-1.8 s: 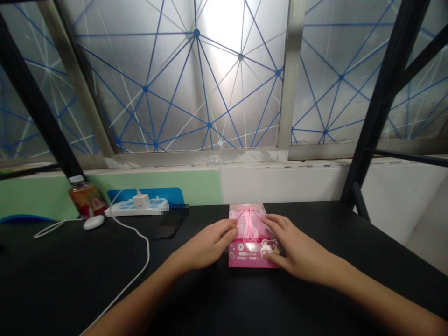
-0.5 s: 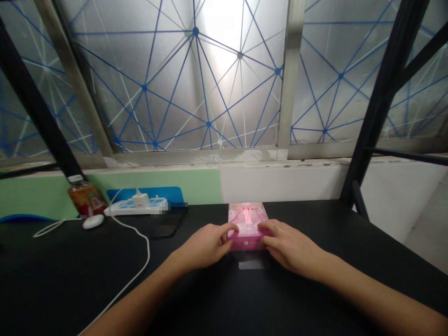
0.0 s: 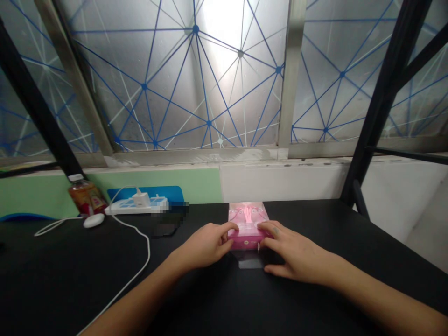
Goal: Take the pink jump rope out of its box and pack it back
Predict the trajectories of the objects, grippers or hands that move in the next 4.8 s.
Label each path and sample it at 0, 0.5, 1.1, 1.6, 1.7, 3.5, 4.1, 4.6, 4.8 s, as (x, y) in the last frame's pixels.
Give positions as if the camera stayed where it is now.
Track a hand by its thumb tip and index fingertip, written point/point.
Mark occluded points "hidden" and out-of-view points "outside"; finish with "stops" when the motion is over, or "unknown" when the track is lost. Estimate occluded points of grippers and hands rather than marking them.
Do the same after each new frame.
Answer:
clear plastic box: (248, 224) (247, 227) (245, 226) (246, 227) (246, 227) (254, 209) (248, 209) stops
pink jump rope: (248, 220) (247, 221) (245, 221) (246, 221) (246, 221) hidden (259, 270) (253, 268) (254, 267)
pink and white cardboard insert: (248, 231) (248, 232) (245, 232) (246, 234) (247, 234) hidden (261, 285) (255, 283) (256, 282)
left hand: (232, 242)/(240, 234) (234, 246)/(238, 238) (235, 242)/(240, 231) (231, 245)/(240, 237) (228, 246)/(240, 235) (240, 217)/(242, 212) (244, 254)/(242, 245) (237, 255)/(238, 243) (240, 253)/(240, 242)
right hand: (270, 269)/(262, 250) (269, 243)/(262, 240) (266, 243)/(255, 233) (268, 243)/(256, 232) (272, 247)/(256, 233) unknown

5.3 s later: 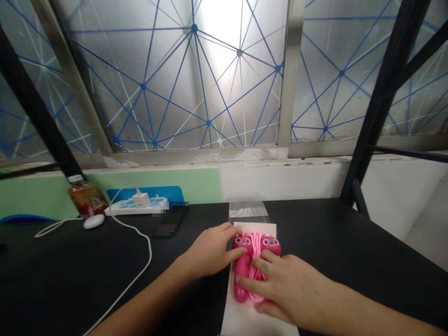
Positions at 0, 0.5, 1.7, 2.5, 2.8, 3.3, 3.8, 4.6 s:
clear plastic box: (248, 210) (247, 208) (250, 220) (246, 227) (246, 230) stops
pink jump rope: (255, 264) (254, 258) (252, 238) (246, 227) stops
pink and white cardboard insert: (258, 284) (261, 280) (254, 269) (247, 239) stops
left hand: (245, 250)/(243, 238) (233, 227)/(237, 218) (230, 239)/(242, 233) (237, 252)/(238, 236) (233, 244)/(237, 236) (228, 247)/(235, 239) (226, 248)/(235, 240) (234, 247)/(240, 238)
right hand: (257, 313)/(239, 284) (263, 296)/(247, 282) outside/(248, 305) (265, 250)/(259, 226) (268, 245)/(263, 231) (270, 246)/(267, 239) (265, 279)/(256, 256) (266, 249)/(257, 234)

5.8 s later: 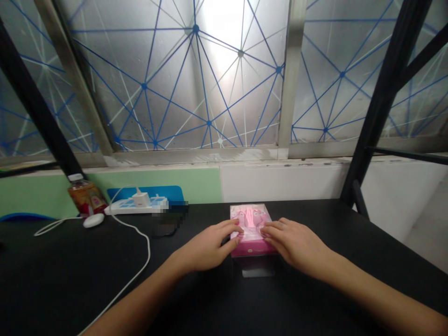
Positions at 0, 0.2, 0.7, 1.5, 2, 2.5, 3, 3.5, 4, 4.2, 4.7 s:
clear plastic box: (250, 228) (251, 224) (253, 215) (249, 209) (249, 209) (249, 209) (249, 209) (251, 207) (248, 210) (254, 218) (255, 216)
pink jump rope: (250, 224) (251, 231) (259, 240) (263, 263) (259, 263) (257, 264) (256, 259) (257, 252) (255, 257) (257, 241) (259, 238)
pink and white cardboard insert: (251, 236) (254, 246) (259, 270) (266, 280) (262, 279) (259, 281) (259, 276) (263, 273) (261, 281) (262, 263) (261, 267)
left hand: (240, 241)/(247, 236) (240, 239)/(247, 234) (242, 225)/(245, 218) (243, 242)/(241, 237) (239, 252)/(238, 241) (242, 251)/(240, 239) (242, 249)/(244, 238) (235, 228)/(240, 216) (233, 229)/(237, 225) (236, 236)/(244, 233) (236, 235)/(246, 232)
right hand: (269, 240)/(261, 235) (272, 272)/(258, 236) (283, 335)/outside (275, 245)/(269, 234) (269, 247)/(266, 241) (265, 248)/(261, 237) (255, 297)/(242, 262) (258, 286)/(244, 261) (255, 299)/(244, 268) (253, 272)/(245, 248) (268, 330)/(253, 318)

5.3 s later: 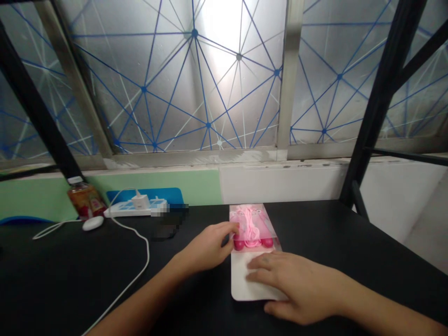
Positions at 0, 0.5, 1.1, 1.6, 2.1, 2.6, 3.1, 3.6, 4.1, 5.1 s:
clear plastic box: (251, 223) (248, 226) (248, 230) (246, 230) (247, 228) (248, 232) (246, 230) (246, 231) (247, 231) (250, 218)
pink jump rope: (251, 231) (248, 229) (247, 225) (246, 225) (247, 224) (248, 226) (246, 224) (246, 225) (247, 227) (257, 249)
pink and white cardboard insert: (255, 256) (250, 244) (249, 237) (248, 237) (247, 235) (248, 237) (246, 236) (247, 238) (247, 239) (258, 283)
left hand: (234, 241)/(242, 240) (240, 269)/(242, 235) (233, 252)/(240, 238) (227, 250)/(236, 242) (230, 247)/(237, 240) (237, 247)/(238, 243) (235, 246)/(239, 238) (235, 248)/(240, 241) (235, 252)/(243, 241) (240, 230)/(241, 225)
right hand: (269, 310)/(248, 283) (267, 257)/(261, 227) (270, 249)/(264, 234) (274, 250)/(264, 239) (268, 256)/(262, 254) (267, 249)/(262, 248) (266, 245)/(256, 234) (270, 248)/(255, 235) (267, 248)/(257, 239) outside

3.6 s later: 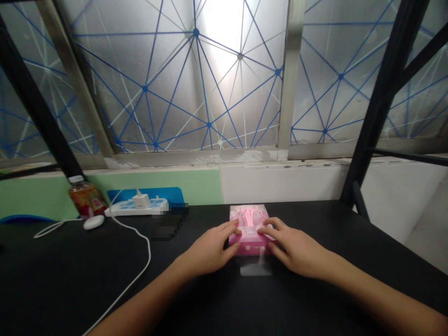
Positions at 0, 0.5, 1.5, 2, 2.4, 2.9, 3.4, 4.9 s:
clear plastic box: (249, 229) (250, 229) (253, 216) (253, 210) (253, 211) (249, 212) stops
pink jump rope: (249, 223) (250, 224) (262, 246) (262, 257) (261, 264) (261, 274) (258, 275) (255, 267)
pink and white cardboard insert: (250, 235) (251, 237) (263, 279) (263, 282) (263, 285) (263, 288) (259, 290) (256, 283)
left hand: (239, 245)/(244, 239) (238, 249)/(246, 239) (244, 228)/(244, 222) (242, 223)/(242, 219) (238, 215)/(242, 213) (243, 257)/(241, 246) (240, 261)/(236, 250) (245, 256)/(241, 242)
right hand: (273, 246)/(258, 233) (270, 245)/(260, 236) outside unknown

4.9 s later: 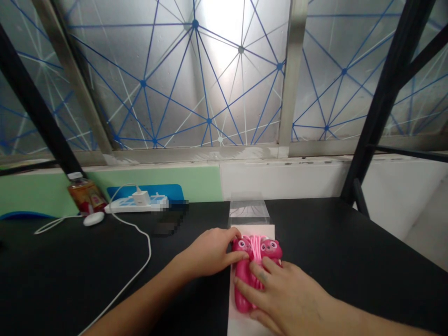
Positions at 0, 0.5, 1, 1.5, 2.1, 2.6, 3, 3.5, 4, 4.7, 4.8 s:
clear plastic box: (249, 209) (248, 208) (244, 210) (255, 221) (252, 218) (253, 220) (253, 225) (251, 227) stops
pink jump rope: (257, 270) (254, 267) (252, 269) (256, 244) (255, 240) (253, 229) (253, 226) stops
pink and white cardboard insert: (258, 287) (260, 290) (255, 289) (263, 267) (257, 272) (256, 251) (254, 239) (252, 234) stops
left hand: (246, 257)/(242, 243) (232, 227)/(237, 217) (232, 227)/(231, 221) (235, 241)/(244, 234) (232, 238)/(243, 233) (234, 240)/(241, 235) (244, 255)/(245, 234) (232, 245)/(241, 238) (234, 245)/(242, 237) (239, 248)/(241, 239) (239, 248)/(240, 239)
right hand: (249, 319)/(236, 278) (257, 320)/(242, 287) (250, 335)/(239, 285) (252, 275)/(245, 254) outside/(246, 314) (272, 307)/(253, 287) (271, 249)/(265, 224) (278, 245)/(269, 235) (278, 246)/(267, 242) (275, 247)/(268, 241) (275, 247)/(267, 238)

